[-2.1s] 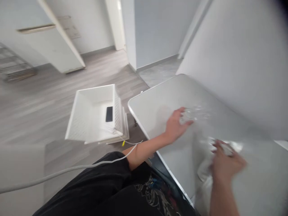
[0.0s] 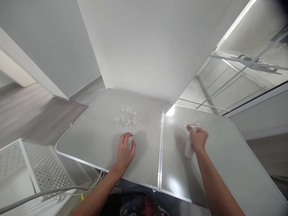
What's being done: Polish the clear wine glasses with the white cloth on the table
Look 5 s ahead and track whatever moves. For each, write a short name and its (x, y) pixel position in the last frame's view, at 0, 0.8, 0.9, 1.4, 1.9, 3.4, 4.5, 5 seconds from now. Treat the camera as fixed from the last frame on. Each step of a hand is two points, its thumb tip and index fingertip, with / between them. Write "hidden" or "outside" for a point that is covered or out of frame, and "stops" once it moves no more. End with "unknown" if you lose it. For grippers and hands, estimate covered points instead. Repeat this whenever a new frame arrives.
white cloth: (189, 144) (151, 136) (153, 140) (157, 133) (166, 132) (161, 133) (174, 128) (169, 126)
clear wine glass: (194, 124) (144, 117) (144, 117) (144, 117) (144, 117) (144, 117) (153, 119) (161, 127)
left hand: (133, 141)/(134, 135) (136, 140)/(139, 138) (138, 139)/(140, 138) (155, 128)/(155, 129) (163, 122)/(165, 123) (156, 126)/(159, 127) (157, 123)/(154, 117) (164, 132)/(162, 122)
right hand: (188, 126)/(189, 127) (142, 122)/(142, 122) (148, 120)/(147, 121) (167, 128)/(162, 128) (169, 130)/(167, 127) (167, 137)/(165, 129) (180, 127)/(181, 128) (169, 133)/(168, 127)

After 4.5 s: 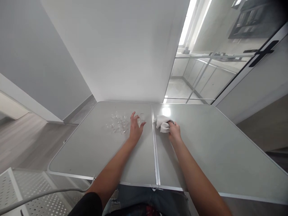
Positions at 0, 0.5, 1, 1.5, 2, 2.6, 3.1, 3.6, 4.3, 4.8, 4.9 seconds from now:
white cloth: (163, 124) (155, 122) (159, 129) (159, 131) (162, 136) (160, 134) (159, 133) (159, 132) (171, 120) (154, 125) (156, 124)
clear wine glass: (141, 119) (150, 125) (152, 125) (153, 129) (152, 138) (153, 134) (153, 129) (153, 129) (149, 123) (152, 123) (154, 122)
left hand: (145, 122)/(141, 117) (153, 129)/(149, 120) (155, 131)/(151, 120) (155, 135)/(153, 124) (156, 131)/(158, 140) (156, 133)/(155, 136) (155, 134)/(153, 127) (157, 134)/(154, 127) (151, 127)/(150, 123) (152, 126)/(151, 134) (153, 126)/(151, 134)
right hand: (168, 121)/(169, 122) (157, 129)/(154, 123) (157, 126)/(161, 112) (159, 125)/(155, 116) (163, 128)/(154, 124) (160, 127)/(153, 123) (158, 123)/(154, 119) (160, 123)/(154, 120) (174, 116)/(174, 115) (161, 119)/(157, 120) (161, 120)/(157, 119)

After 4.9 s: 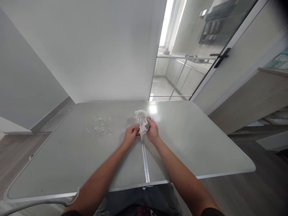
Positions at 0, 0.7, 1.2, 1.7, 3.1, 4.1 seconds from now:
white cloth: (143, 123) (142, 124) (146, 125) (142, 128) (145, 123) (138, 131)
clear wine glass: (140, 122) (139, 127) (143, 128) (138, 123) (142, 124) (134, 124)
left hand: (139, 126)/(138, 134) (138, 132)/(136, 134) (141, 133)/(138, 134) (136, 125)/(137, 132) (139, 129)/(139, 136) (129, 124)/(129, 121)
right hand: (147, 119)/(143, 118) (143, 127)/(138, 125) (148, 121)/(148, 124) (144, 121)/(142, 122) (151, 116)/(146, 115) (139, 123)/(137, 126)

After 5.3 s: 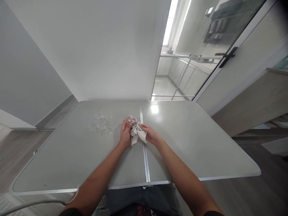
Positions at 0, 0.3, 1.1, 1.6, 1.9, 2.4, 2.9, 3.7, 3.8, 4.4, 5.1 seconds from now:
white cloth: (138, 133) (137, 133) (145, 123) (147, 124) (147, 127) (148, 123) (148, 123) (147, 128) (148, 126) (148, 123) (163, 125)
clear wine glass: (131, 122) (131, 123) (133, 124) (134, 125) (135, 125) (136, 126) (136, 127) (132, 125) (131, 125) (146, 119) (166, 114)
left hand: (129, 122)/(131, 118) (132, 122)/(130, 117) (139, 128)/(130, 121) (141, 129)/(132, 122) (140, 130)/(133, 121) (142, 131)/(135, 122) (142, 132)/(136, 122) (137, 125)/(129, 119) (137, 125)/(128, 119) (142, 128)/(134, 118) (141, 128)/(141, 127)

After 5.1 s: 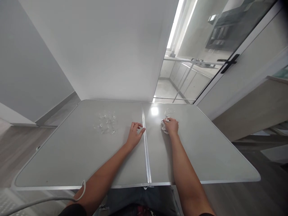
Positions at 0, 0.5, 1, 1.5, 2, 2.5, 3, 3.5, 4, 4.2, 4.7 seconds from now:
white cloth: (165, 127) (128, 138) (138, 131) (148, 128) (145, 127) (140, 131) (139, 128) stops
clear wine glass: (112, 127) (112, 127) (129, 121) (134, 124) (139, 123) (134, 125) (135, 125) (136, 124) stops
left hand: (144, 128)/(143, 128) (136, 123)/(138, 123) (135, 123)/(133, 116) (131, 121)/(133, 117) (137, 124)/(136, 119) (134, 123)/(137, 122) (135, 123)/(137, 119) (137, 125)/(139, 119) (136, 123)/(138, 119) stops
right hand: (164, 120)/(167, 119) (123, 129)/(122, 120) (135, 121)/(136, 124) (156, 117)/(148, 119) (149, 120)/(148, 121) (141, 135)/(139, 121) (141, 132)/(141, 119) (144, 127)/(145, 115) (144, 126)/(146, 114) (143, 130)/(146, 115) (142, 128)/(143, 117)

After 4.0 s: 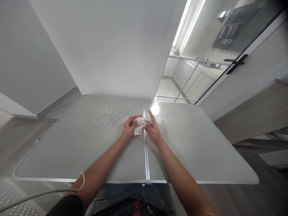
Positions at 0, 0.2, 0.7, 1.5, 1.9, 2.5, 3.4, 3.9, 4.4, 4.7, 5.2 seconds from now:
white cloth: (140, 126) (142, 128) (142, 126) (151, 122) (153, 120) (150, 127) (147, 126) (154, 131) (147, 126) (151, 128) (154, 122)
clear wine glass: (137, 122) (137, 122) (138, 121) (147, 123) (143, 121) (147, 122) (147, 123) (149, 126) (148, 125) (148, 128) (143, 119)
left hand: (137, 121)/(139, 117) (137, 122)/(138, 118) (136, 120)/(138, 117) (146, 128)/(146, 133) (143, 125)/(144, 129) (145, 129)/(144, 135) (145, 134)/(144, 135) (146, 138)/(141, 140) (140, 131)/(142, 131) (140, 133)/(142, 133) (143, 124)/(142, 130)
right hand: (145, 124)/(148, 112) (143, 128)/(147, 113) (143, 126)/(144, 115) (154, 119)/(153, 114) (159, 116)/(155, 116) (154, 119)/(147, 121) (144, 123)/(148, 119) (156, 123)/(149, 119) (145, 123)/(148, 119) (154, 117)/(151, 121) (162, 117)/(160, 116)

